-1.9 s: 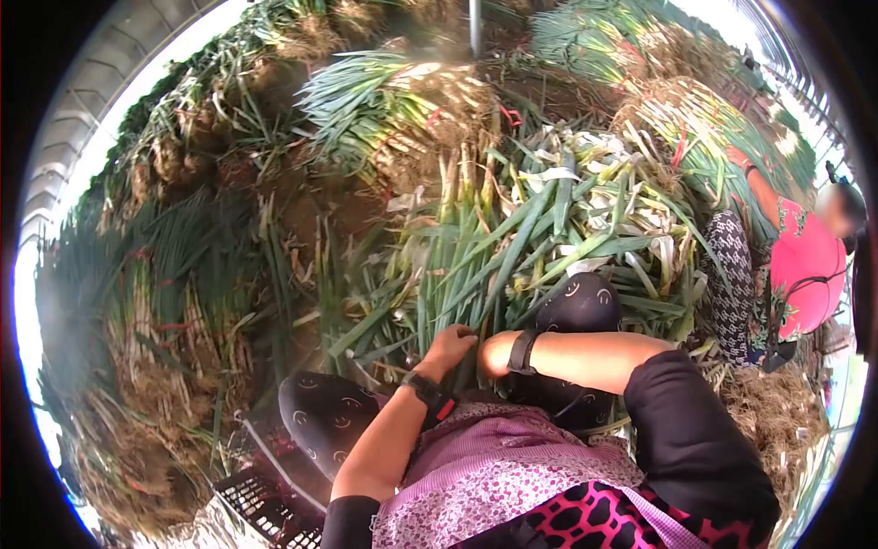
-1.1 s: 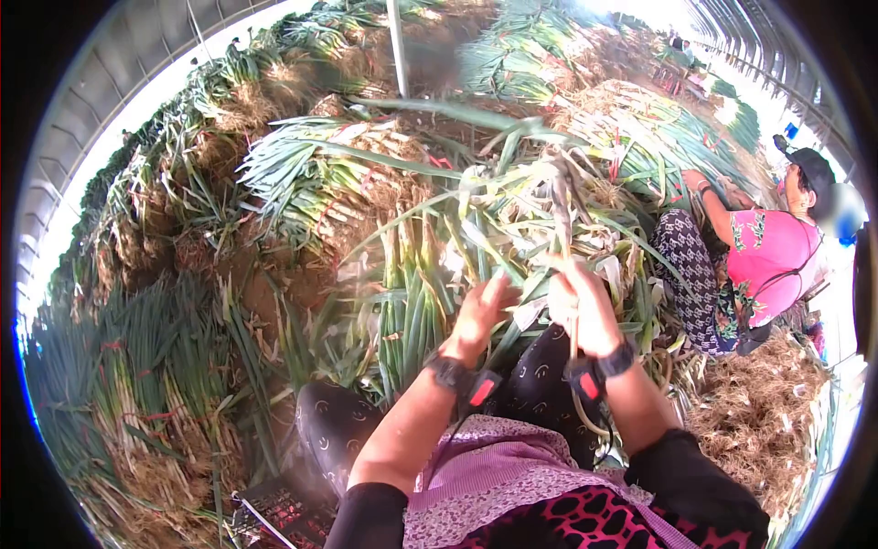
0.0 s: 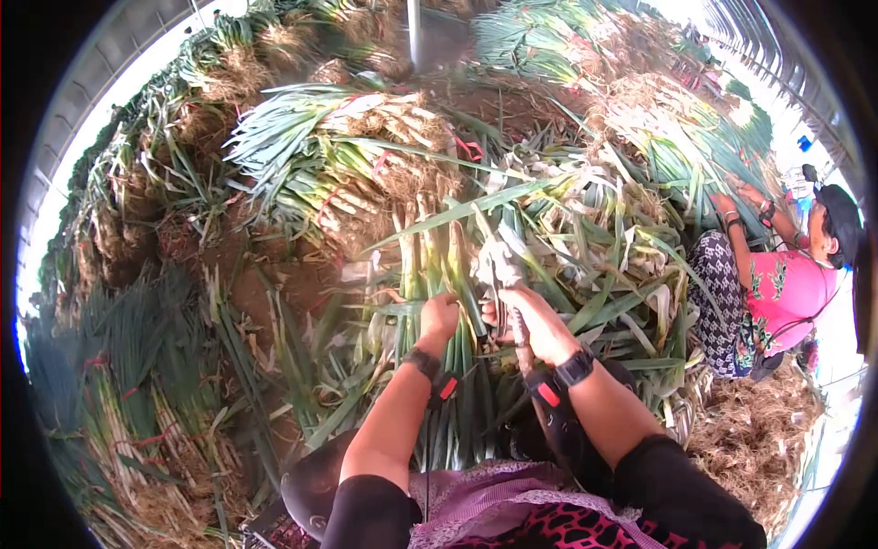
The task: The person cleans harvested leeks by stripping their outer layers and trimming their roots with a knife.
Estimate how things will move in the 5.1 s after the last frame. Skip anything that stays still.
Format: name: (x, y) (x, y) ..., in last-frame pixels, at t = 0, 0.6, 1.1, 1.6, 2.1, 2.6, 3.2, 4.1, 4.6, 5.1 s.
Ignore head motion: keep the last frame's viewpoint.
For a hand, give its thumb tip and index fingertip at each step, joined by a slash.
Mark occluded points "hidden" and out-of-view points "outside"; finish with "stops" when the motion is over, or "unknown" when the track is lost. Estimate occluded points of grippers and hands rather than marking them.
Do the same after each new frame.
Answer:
metal air nozzle tool with hose: (505, 295) (519, 260) (540, 295) (526, 378) (514, 377) (497, 310) (576, 362) (551, 300) (528, 283) (540, 308)
single leek with green leaves: (434, 274) (452, 259) (467, 279) (483, 301) (483, 319) (481, 317) (531, 295) hidden hidden hidden
left hand: (454, 305)/(454, 300) (465, 295)/(458, 292) (479, 313)/(470, 292) (496, 339)/(470, 311) (495, 357)/(474, 329) (493, 361)/(480, 341) (534, 337)/(518, 335) (530, 350)/(533, 346) (465, 309)/(452, 305) (461, 304)/(464, 304)
right hand: (504, 293)/(495, 294) (519, 271)/(507, 276) (537, 324)/(534, 323) (532, 414)/(531, 408) (517, 400)/(522, 404) (494, 328)/(504, 343) (575, 393)/(573, 394) (548, 318)/(547, 323) (526, 305)/(525, 310) (537, 335)/(534, 327)

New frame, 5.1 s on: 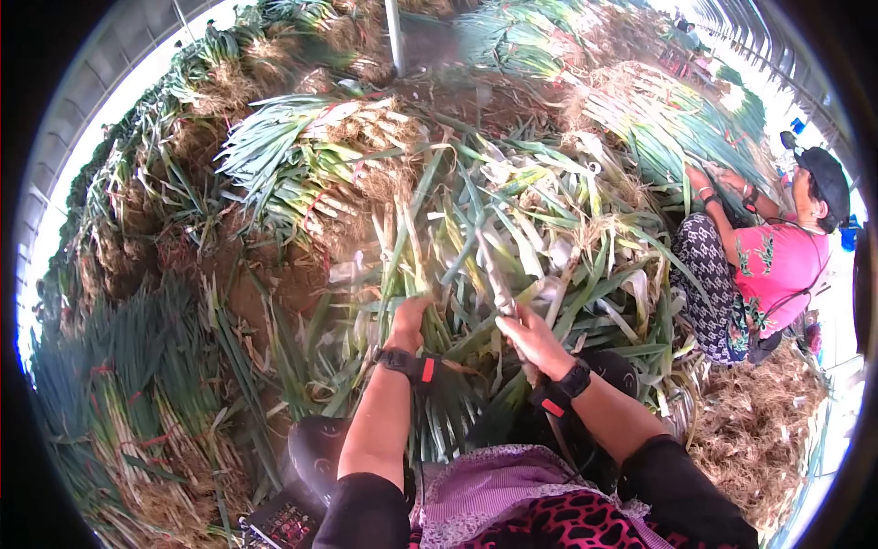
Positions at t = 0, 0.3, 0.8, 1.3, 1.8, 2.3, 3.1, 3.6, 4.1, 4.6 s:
metal air nozzle tool with hose: (502, 295) (482, 370) (471, 365) (455, 335) (459, 343) (475, 298) (485, 235) (485, 245) (471, 334) (452, 380)
single leek with green leaves: (417, 279) (434, 308) (431, 310) (432, 321) (442, 327) (471, 337) hidden hidden hidden hidden
single leek with green leaves: hidden hidden hidden hidden hidden hidden (408, 253) (416, 283) (408, 300) (415, 311)
left hand: (431, 296)/(436, 295) (444, 329)/(442, 320) (447, 336)/(435, 329) (445, 344)/(437, 345) (453, 356)/(447, 356) (486, 374)/(475, 364) (430, 284)/(405, 278) (431, 326)/(432, 314) (419, 326)/(417, 315) (429, 336)/(413, 318)
right hand: (499, 321)/(499, 314) (493, 401)/(498, 379) (475, 387)/(485, 378) (457, 354)/(475, 351) (466, 366)/(484, 362) (474, 319)/(480, 327) (481, 254)/(480, 259) (479, 266)/(481, 267) (481, 373)/(483, 361) (459, 406)/(468, 405)

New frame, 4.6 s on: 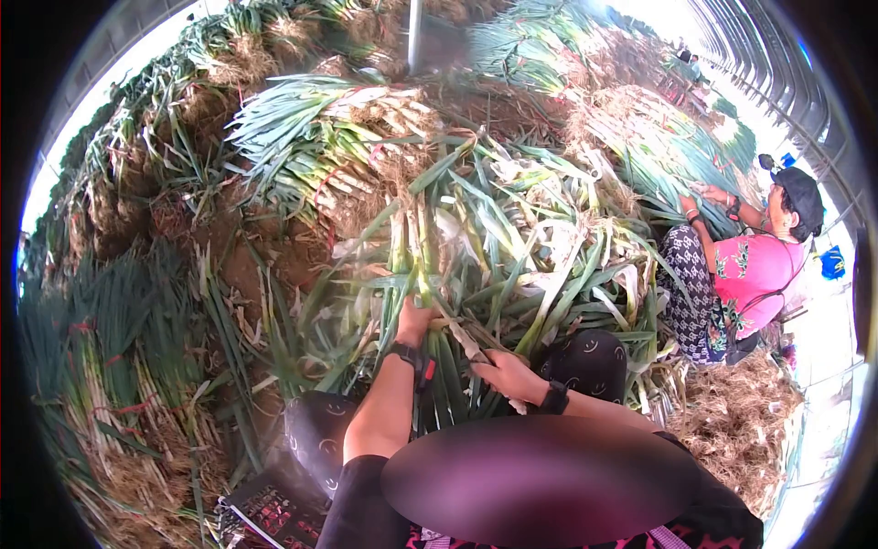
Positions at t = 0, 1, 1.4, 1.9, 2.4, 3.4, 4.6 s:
metal air nozzle tool with hose: (468, 344) (431, 270) (436, 284) (526, 236) (491, 216) (539, 217) (476, 352)
bunch of white-stemmed leeks: hidden hidden hidden (402, 245) (401, 227) (389, 164) (428, 302)
single leek with green leaves: (425, 285) (417, 290) (418, 290) (504, 292) hidden hidden (505, 306)
left hand: (438, 310)/(421, 293) (437, 316)/(422, 303) (441, 317)/(423, 306) (512, 361)/(502, 328) (400, 255)/(392, 251) (397, 190)/(390, 193) (445, 327)/(435, 320)
right hand: (475, 368)/(480, 370) (429, 281)/(439, 296) (438, 296)/(454, 305) (521, 247)/(517, 250) (492, 236)/(490, 242) (532, 240)/(522, 243) (481, 367)/(487, 374)

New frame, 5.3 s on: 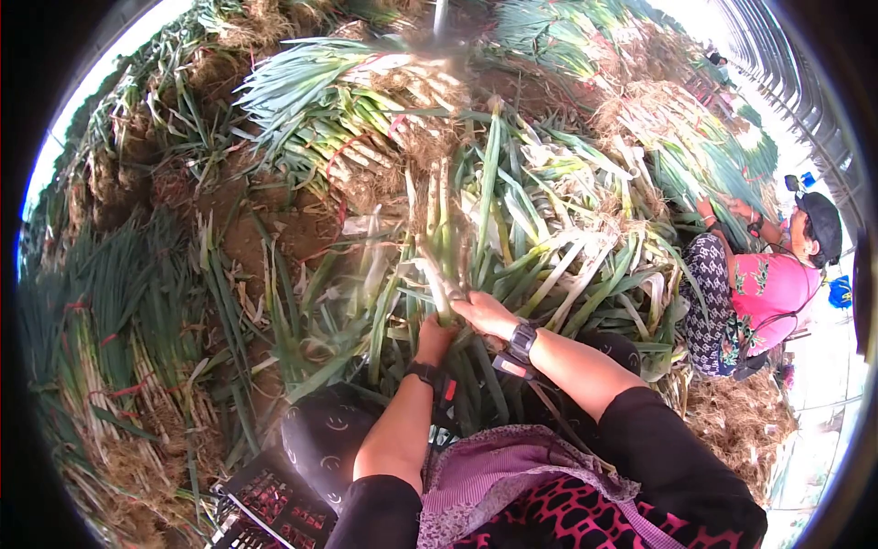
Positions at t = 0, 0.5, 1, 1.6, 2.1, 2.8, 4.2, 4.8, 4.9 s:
metal air nozzle tool with hose: (454, 291) (465, 321) (461, 395) (461, 395) (461, 395) hidden hidden hidden hidden
bunch of white-stemmed leeks: (440, 302) (443, 314) (308, 285) (350, 276) (398, 264) (396, 264) (506, 544) (380, 484) (391, 491)
single leek with green leaves: (554, 316) (554, 316) (554, 316) (544, 329) (522, 316) (495, 289) hidden hidden hidden
single leek with green leaves: (531, 302) (531, 302) (531, 302) (531, 302) (505, 303) (484, 287) hidden hidden hidden
left hand: (458, 326)/(449, 317) (458, 338)/(451, 326) (318, 276)/(305, 273) (361, 290)/(356, 283) (399, 288)/(396, 280) (402, 276)/(401, 270) (424, 488)/(435, 387) (402, 470)/(400, 435) (412, 485)/(411, 459)
right hand: (456, 303)/(469, 316) (469, 334)/(484, 337) (534, 337)/(544, 348) (543, 301)/(551, 307) (520, 281)/(520, 287) (481, 280)/(477, 278) (444, 485)/(427, 412) (458, 215)/(422, 233) (493, 196)/(457, 210)

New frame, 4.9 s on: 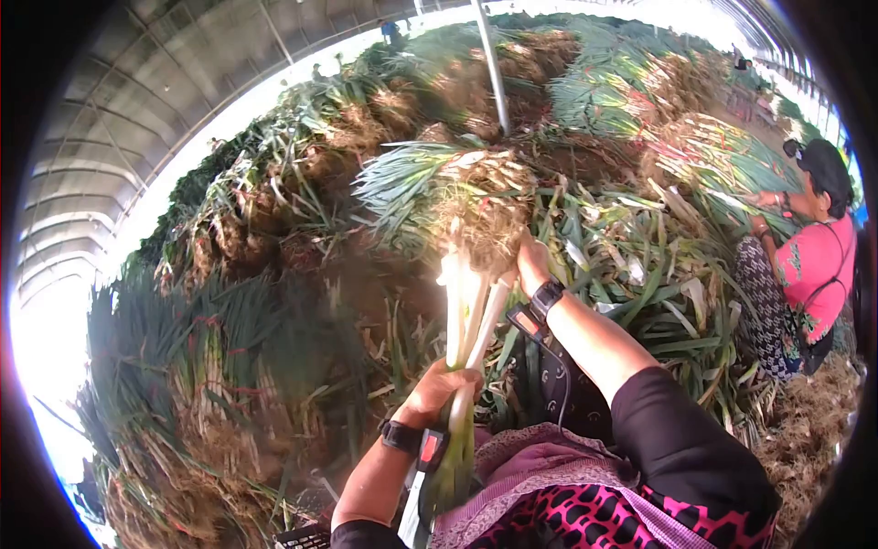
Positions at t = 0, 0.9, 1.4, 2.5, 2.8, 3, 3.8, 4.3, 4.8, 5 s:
bunch of white-stemmed leeks: (462, 368) (490, 382) (492, 416) (442, 407) (451, 415) (429, 391) (361, 461) hidden hidden hidden
left hand: (477, 377)/(481, 372) (520, 389)/(543, 378) (510, 419)/(527, 424) (438, 397)/(444, 396) (448, 415)/(470, 422) (397, 398)/(402, 393) (373, 500)/(360, 478) unknown
right hand: (528, 226)/(512, 240) (512, 325)/(505, 274) (591, 251)/(593, 254) (468, 304)/(456, 306) (444, 317)/(423, 316) (434, 259)/(416, 262) outside (352, 517)/(341, 526) (363, 412)/(360, 413) (378, 394)/(375, 392)

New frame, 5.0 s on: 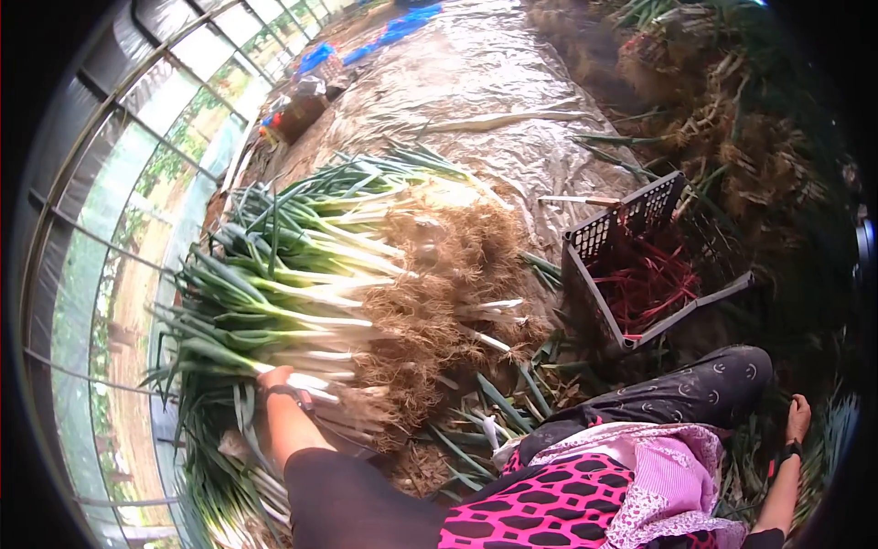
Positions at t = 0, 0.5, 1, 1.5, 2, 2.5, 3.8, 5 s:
bunch of white-stemmed leeks: (272, 371) (285, 334) hidden hidden hidden hidden hidden hidden
left hand: (280, 367)/(258, 377) (252, 325)/(232, 349) (385, 269)/(367, 265) (797, 456)/(806, 450) (716, 492)/(709, 480) (757, 535)/(758, 532) (741, 534)/(741, 536) outside
right hand: (796, 401)/(796, 397) (791, 420)/(792, 416) (765, 493)/(764, 497) (694, 531)/(695, 533) (691, 488)/(691, 486) (762, 541)/(753, 546) unknown

